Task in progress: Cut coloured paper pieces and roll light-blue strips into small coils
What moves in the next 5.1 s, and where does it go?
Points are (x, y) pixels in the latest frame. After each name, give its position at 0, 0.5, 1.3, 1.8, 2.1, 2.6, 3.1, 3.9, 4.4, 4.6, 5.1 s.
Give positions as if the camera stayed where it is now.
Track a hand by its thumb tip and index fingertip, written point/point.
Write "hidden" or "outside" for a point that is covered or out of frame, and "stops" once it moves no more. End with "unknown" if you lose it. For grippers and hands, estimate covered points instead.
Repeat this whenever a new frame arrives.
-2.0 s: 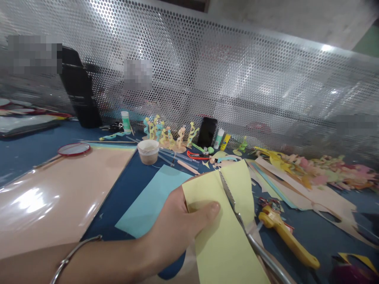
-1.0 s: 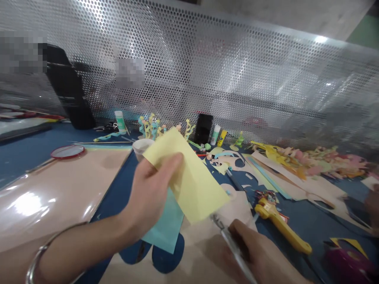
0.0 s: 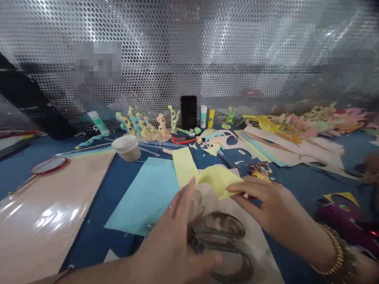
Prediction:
yellow paper sheet: (218, 181) (225, 173) (253, 136) (251, 135) (217, 177) (200, 211) (198, 208) (197, 206) stops
large metal scissors with grey handles: (212, 243) (213, 245) (247, 231) (266, 223) (253, 205) stops
left hand: (212, 245)/(192, 178) outside/(220, 235) unknown
right hand: (236, 192)/(227, 194) (247, 193)/(238, 193) (281, 170)/(272, 166) (277, 166)/(266, 163) (243, 208)/(224, 195) (225, 233)/(211, 224) (221, 234)/(218, 238) (216, 242)/(207, 246) (216, 242)/(210, 249) stops

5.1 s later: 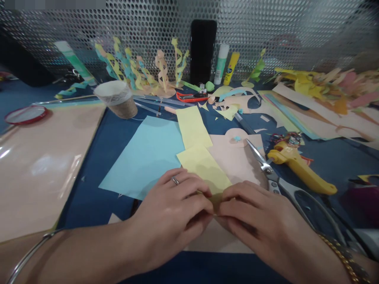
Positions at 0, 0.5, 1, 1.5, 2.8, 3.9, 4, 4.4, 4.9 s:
left hand: (212, 210)/(213, 215) (209, 214)/(212, 218) (210, 213)/(211, 218) (208, 213)/(209, 215) (212, 214)/(213, 220) (208, 213)/(208, 216) (208, 213)/(209, 216) (205, 221)/(210, 219) (209, 215)/(209, 217)

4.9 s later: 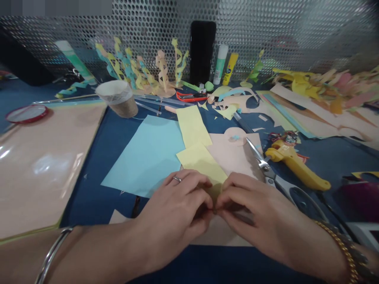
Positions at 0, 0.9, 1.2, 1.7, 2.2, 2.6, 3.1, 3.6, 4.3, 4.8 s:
right hand: (226, 209)/(222, 215) (224, 213)/(230, 224) (229, 218)/(230, 229) (225, 215)/(232, 225) (223, 212)/(231, 222) (221, 209)/(228, 217) (218, 210)/(223, 214) (221, 210)/(221, 216) (219, 211)/(224, 215) (224, 214)/(223, 220)

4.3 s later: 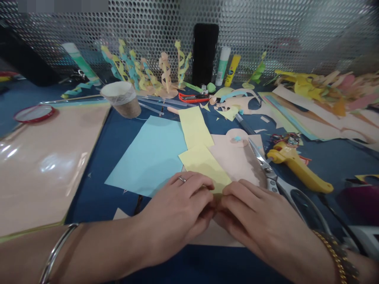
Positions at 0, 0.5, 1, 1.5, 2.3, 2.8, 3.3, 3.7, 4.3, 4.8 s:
left hand: (211, 207)/(211, 209) (206, 214)/(214, 215) (207, 213)/(212, 215) (201, 214)/(208, 216) (202, 220)/(209, 224) (204, 214)/(213, 218) (213, 211)/(211, 218) (210, 211)/(209, 216) (207, 211)/(211, 214) (213, 212)/(211, 219)
right hand: (220, 211)/(225, 215) (225, 215)/(224, 220) (222, 214)/(224, 221) (221, 215)/(220, 220) (227, 212)/(224, 219) (222, 216)/(222, 222) (221, 211)/(224, 220) (228, 215)/(222, 224) stops

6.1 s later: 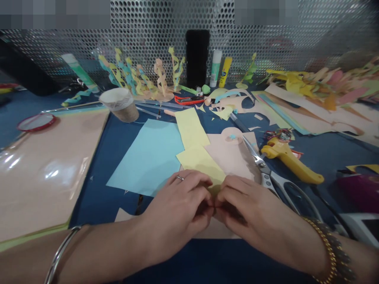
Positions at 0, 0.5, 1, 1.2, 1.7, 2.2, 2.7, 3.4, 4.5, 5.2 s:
yellow paper sheet: (202, 166) (202, 166) (202, 168) (201, 169) (204, 171) (203, 169) (203, 168) (201, 168) (205, 174) (203, 169)
left hand: (209, 206)/(208, 210) (207, 205)/(211, 206) (204, 209)/(210, 216) (205, 214)/(207, 217) (211, 218)/(208, 217) (213, 207)/(210, 212) (212, 205)/(209, 211) (205, 213)/(209, 213) (204, 219)/(213, 209) (202, 207)/(208, 205)
right hand: (221, 207)/(221, 213) (224, 207)/(222, 211) (225, 206)/(221, 209) (225, 205)/(222, 209) (224, 210)/(219, 214) (219, 209)/(221, 214) (218, 208)/(220, 213) (220, 205)/(221, 211) (227, 213)/(231, 224) (223, 209)/(220, 214)

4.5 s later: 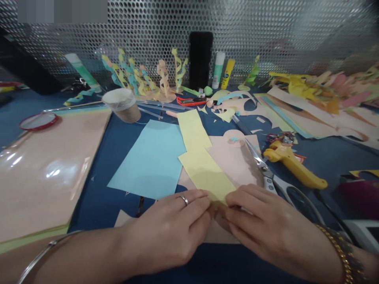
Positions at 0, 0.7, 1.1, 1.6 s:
yellow paper sheet: (207, 177) (205, 172) stops
left hand: (206, 223)/(215, 213) (203, 210)/(210, 208) (206, 210)/(211, 207) (205, 211)/(212, 205)
right hand: (230, 217)/(233, 228) (225, 212)/(222, 217) (221, 210)/(224, 215) (224, 207)/(225, 212)

